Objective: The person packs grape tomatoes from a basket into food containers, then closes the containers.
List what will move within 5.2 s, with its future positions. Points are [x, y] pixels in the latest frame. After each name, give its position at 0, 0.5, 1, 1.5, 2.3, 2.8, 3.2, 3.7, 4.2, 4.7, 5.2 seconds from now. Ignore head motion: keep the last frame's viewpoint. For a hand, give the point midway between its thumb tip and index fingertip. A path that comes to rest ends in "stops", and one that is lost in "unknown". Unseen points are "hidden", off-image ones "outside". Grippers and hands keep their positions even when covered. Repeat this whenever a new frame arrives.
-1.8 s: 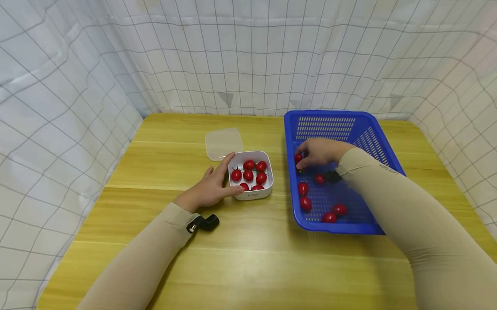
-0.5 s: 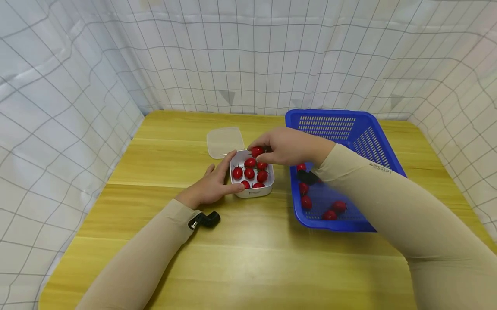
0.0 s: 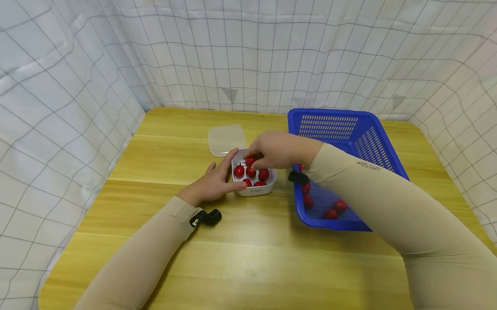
red grape tomato: [250, 161] [249, 164] [250, 165] [249, 167] [250, 169] stops
red grape tomato: [323, 177] [323, 177] [323, 177] [323, 177] [323, 177] [323, 177] [323, 177] [323, 177] [319, 178] [320, 170] [289, 146]
right hand: [240, 165] [239, 168] [239, 169] [240, 170] [240, 174] [241, 165] [287, 133] [317, 166] [310, 180] [313, 174] [282, 152]

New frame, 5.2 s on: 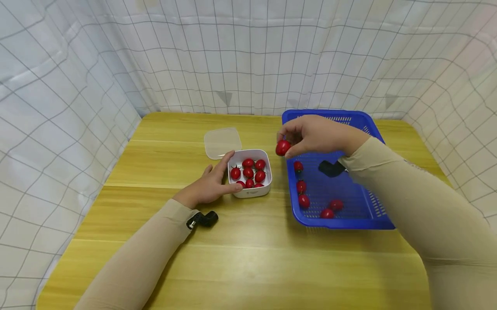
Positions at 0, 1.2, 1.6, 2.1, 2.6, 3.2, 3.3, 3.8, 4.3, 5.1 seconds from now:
red grape tomato: [283, 147] [240, 177] stops
red grape tomato: [298, 166] [298, 166] [298, 166] [300, 168] [300, 168] [300, 168] [300, 168] [299, 167] [298, 167] [297, 127]
right hand: [275, 153] [286, 146] [291, 166] [291, 173] [292, 173] [291, 174] [291, 174] [291, 174] [291, 174] [285, 139]

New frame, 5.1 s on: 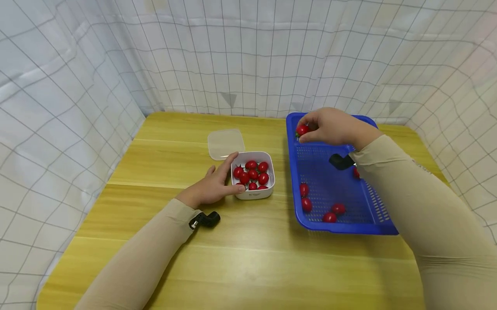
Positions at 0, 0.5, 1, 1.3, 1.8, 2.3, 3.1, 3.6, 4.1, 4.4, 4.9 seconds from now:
red grape tomato: [302, 130] [256, 153] [252, 153] [249, 155] [247, 155] [240, 168] stops
red grape tomato: [304, 189] [304, 189] [304, 189] [304, 189] [304, 189] [304, 189] [304, 189] [304, 189] [303, 182] [301, 171] [302, 173]
red grape tomato: [307, 205] [307, 205] [307, 205] [307, 205] [307, 205] [307, 205] [307, 205] [307, 205] [303, 199] [301, 192] [304, 199]
red grape tomato: [329, 218] [329, 218] [329, 218] [329, 218] [329, 218] [329, 218] [329, 218] [331, 218] [306, 214] [302, 211] [301, 211]
right hand: [289, 142] [248, 161] [244, 162] [242, 162] [239, 162] [238, 159] [299, 169] [327, 211] [304, 205] [296, 191] [301, 208]

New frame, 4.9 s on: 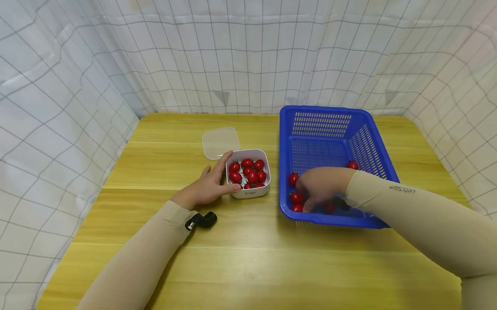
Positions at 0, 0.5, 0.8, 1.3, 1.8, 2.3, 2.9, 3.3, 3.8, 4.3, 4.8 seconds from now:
red grape tomato: [329, 208] [317, 206] [294, 195] [292, 188] [294, 177] [265, 154] [246, 161] [243, 173] stops
red grape tomato: [293, 179] [293, 179] [293, 179] [293, 179] [293, 179] [293, 179] [293, 179] [293, 179] [289, 170] stops
red grape tomato: [296, 197] [289, 188] stops
red grape tomato: [297, 208] [287, 204] stops
right hand: [297, 205] [318, 208] [293, 200] [289, 193] [284, 180] [257, 158] [238, 156] [279, 143] [281, 168] [282, 172] [284, 171]

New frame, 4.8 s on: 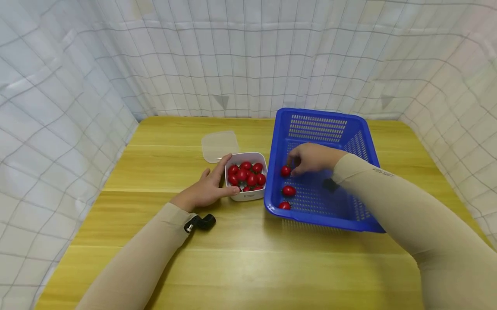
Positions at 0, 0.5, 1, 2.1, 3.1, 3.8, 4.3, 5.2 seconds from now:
red grape tomato: [286, 171] [287, 173] [287, 147] [234, 164] [239, 163] [245, 166] stops
right hand: [282, 173] [278, 176] [276, 154] [226, 167] [229, 166] [232, 157] [281, 180] [279, 193]

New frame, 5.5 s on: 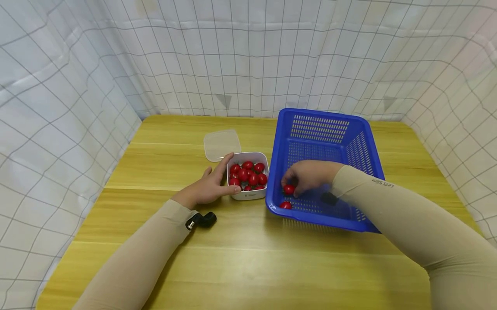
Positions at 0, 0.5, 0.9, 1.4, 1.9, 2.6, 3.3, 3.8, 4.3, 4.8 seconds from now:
red grape tomato: [289, 189] [289, 188] [289, 186] [292, 170] [273, 147] [244, 158] [245, 159] [245, 160] [245, 158] [247, 156]
right hand: [282, 193] [283, 193] [282, 190] [284, 175] [265, 154] [238, 162] [237, 163] [237, 163] [239, 161] [240, 159]

